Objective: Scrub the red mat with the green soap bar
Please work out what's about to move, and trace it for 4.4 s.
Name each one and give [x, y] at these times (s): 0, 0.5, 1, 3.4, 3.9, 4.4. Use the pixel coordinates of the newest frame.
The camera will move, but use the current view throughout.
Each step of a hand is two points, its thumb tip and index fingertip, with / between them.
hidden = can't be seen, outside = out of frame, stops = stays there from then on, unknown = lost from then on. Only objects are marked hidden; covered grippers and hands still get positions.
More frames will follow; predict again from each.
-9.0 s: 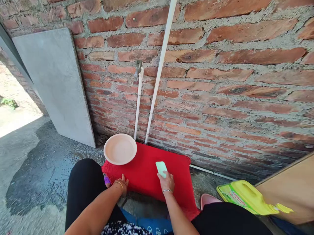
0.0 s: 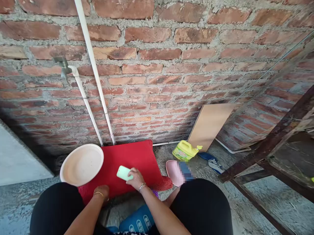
pale green soap bar: [125, 174] [125, 171] [129, 159] [133, 155] [125, 168] [137, 155]
right hand: [129, 179]/[131, 175] [131, 172]/[133, 170] [128, 165]/[130, 163] [128, 159]/[130, 158] [130, 169]/[132, 168] [136, 160]/[138, 158]

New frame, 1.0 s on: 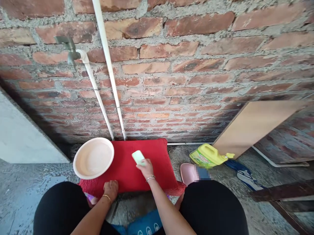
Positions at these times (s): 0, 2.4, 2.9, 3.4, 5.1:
pale green soap bar: [139, 158] [144, 155] [135, 168] [148, 155] hidden
left hand: [113, 185]/[114, 184] [116, 198]/[120, 192] unknown
right hand: [138, 164]/[140, 162] [138, 159]/[141, 158] [139, 170]/[142, 170] [147, 161]/[149, 158] unknown

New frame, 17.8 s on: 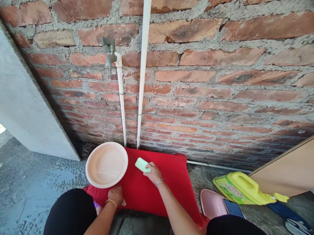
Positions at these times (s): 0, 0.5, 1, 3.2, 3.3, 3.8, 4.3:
pale green soap bar: [143, 165] [166, 166] [191, 167] [146, 175] [160, 172] [140, 176] [136, 172]
left hand: [120, 207]/[120, 193] [119, 203]/[120, 193] [119, 203]/[121, 193] [118, 207]/[120, 199] stops

